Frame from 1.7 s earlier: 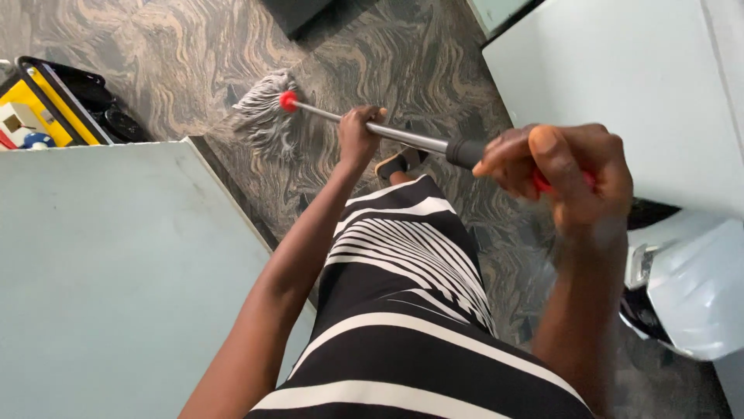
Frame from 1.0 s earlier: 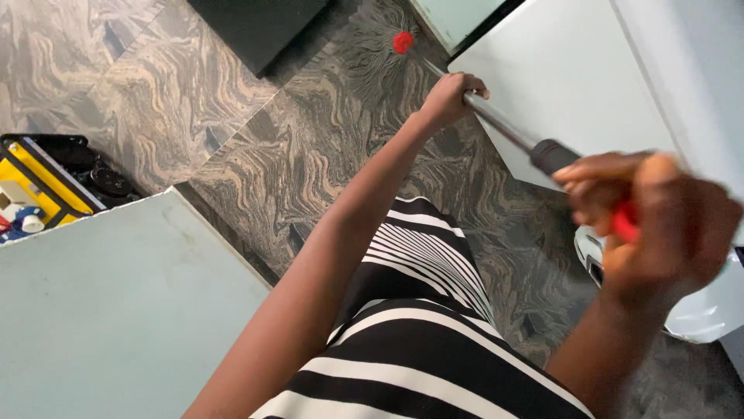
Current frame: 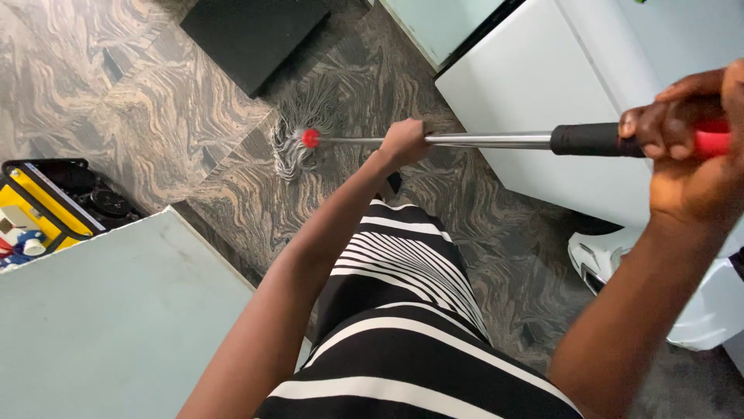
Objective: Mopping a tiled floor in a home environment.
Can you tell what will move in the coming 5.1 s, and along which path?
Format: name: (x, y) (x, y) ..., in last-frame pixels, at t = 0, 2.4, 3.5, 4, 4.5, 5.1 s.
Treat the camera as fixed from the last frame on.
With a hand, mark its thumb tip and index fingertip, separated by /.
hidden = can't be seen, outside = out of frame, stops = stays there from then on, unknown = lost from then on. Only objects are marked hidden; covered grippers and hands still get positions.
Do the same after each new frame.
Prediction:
string mop with metal handle: (444, 140) (535, 236) (387, 221) (452, 224) (504, 257) (449, 213)
left hand: (429, 140)/(425, 140) (517, 224)/(511, 225) (374, 215)/(375, 209) (456, 202)/(448, 206) (495, 241)/(493, 238) (439, 194)/(445, 189)
right hand: (730, 98)/(665, 132) outside (586, 243)/(540, 254) (690, 364)/(638, 344) outside/(644, 407) (539, 325)/(503, 314)

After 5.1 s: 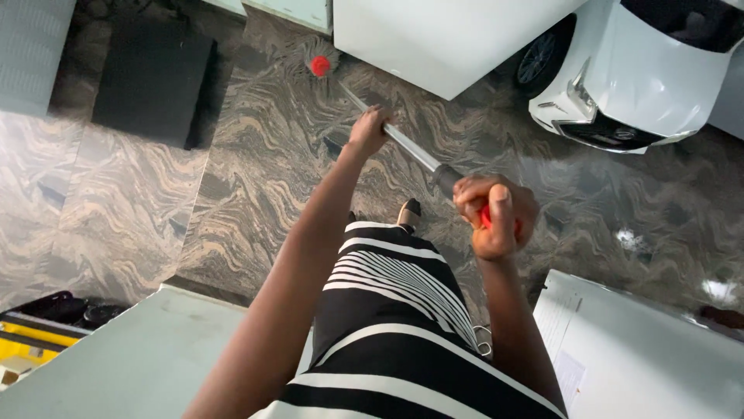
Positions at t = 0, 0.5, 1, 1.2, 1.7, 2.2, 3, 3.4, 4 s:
string mop with metal handle: (398, 136) (430, 150) (452, 142) (422, 163) (369, 198) (486, 147) (462, 135) (394, 139) (382, 202)
left hand: (393, 129)/(397, 122) (434, 139)/(429, 137) (443, 150)/(434, 155) (412, 172)/(406, 171) (358, 208)/(358, 208) (474, 154)/(471, 157) (450, 138)/(448, 138) (392, 150)/(388, 150) (368, 213)/(368, 211)
right hand: (501, 193)/(467, 200) (561, 206)/(524, 209) (743, 53)/(676, 63) (641, 43)/(605, 65) (502, 86)/(477, 115) (731, 66)/(672, 73) outside/(698, 83) unknown

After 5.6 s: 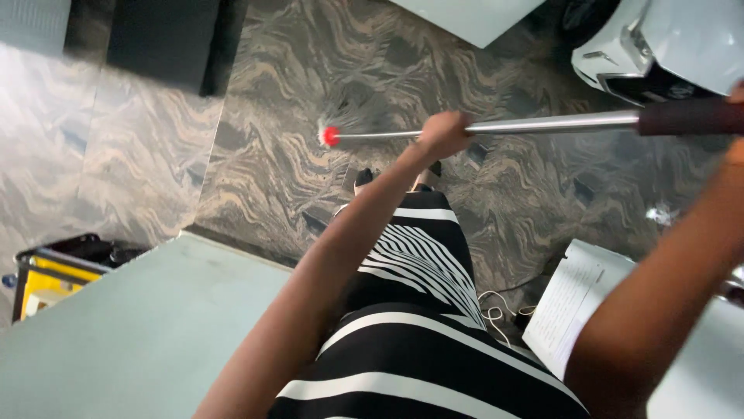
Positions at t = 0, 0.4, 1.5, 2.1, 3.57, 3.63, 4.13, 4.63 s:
string mop with metal handle: (484, 128) (376, 154) (468, 69) (383, 118) (413, 48) (401, 38) (262, 49) (305, 40)
left hand: (470, 134)/(467, 135) (363, 166)/(364, 166) (461, 66)/(456, 70) (375, 125)/(376, 124) (402, 54)/(397, 53) (392, 46)/(389, 44) (302, 42)/(300, 40) (311, 45)/(301, 30)
right hand: outside/(741, 106) (550, 24)/(518, 61) outside/(684, 68) outside/(554, 22) unknown

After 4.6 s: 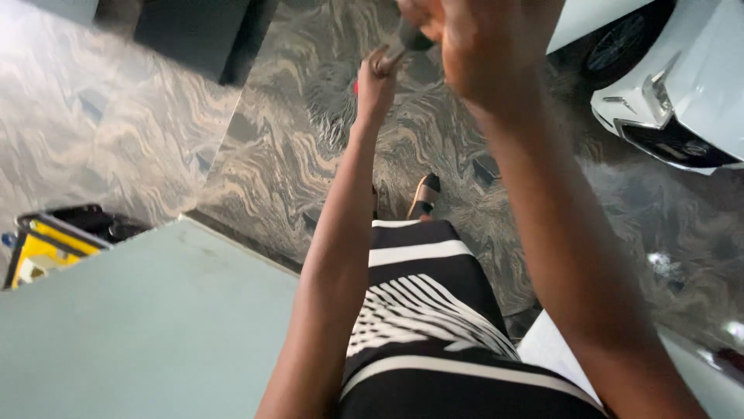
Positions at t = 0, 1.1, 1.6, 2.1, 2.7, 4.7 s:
string mop with metal handle: (389, 57) (484, 200) (396, 224) (523, 231) (591, 223) (558, 199)
left hand: (396, 63)/(388, 46) (452, 197)/(458, 189) (367, 215)/(370, 212) (491, 218)/(494, 213) (570, 210)/(568, 206) (541, 198)/(541, 198)

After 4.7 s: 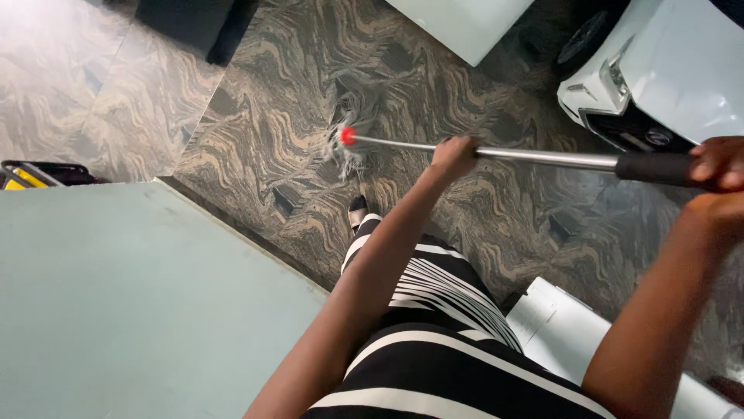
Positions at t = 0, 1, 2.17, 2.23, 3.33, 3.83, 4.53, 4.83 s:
string mop with metal handle: (493, 154) (312, 156) outside outside outside outside (269, 15) outside
left hand: (476, 153)/(477, 154) (317, 160)/(315, 161) outside outside outside outside (294, 52)/(297, 50) (328, 26)/(325, 27)

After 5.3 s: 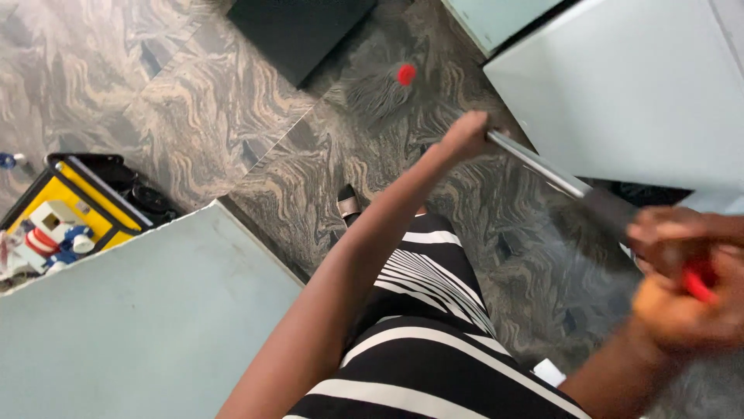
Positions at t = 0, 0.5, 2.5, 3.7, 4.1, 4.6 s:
string mop with metal handle: (502, 141) (493, 146) (524, 209) (421, 214) (487, 204) (549, 209)
left hand: (504, 140)/(497, 134) (492, 145)/(490, 141) (512, 203)/(506, 198) (399, 203)/(394, 201) (461, 194)/(457, 189) (520, 193)/(533, 187)
right hand: (728, 246)/(677, 233) outside/(715, 227) (704, 331)/(706, 336) (652, 196)/(600, 215) outside outside

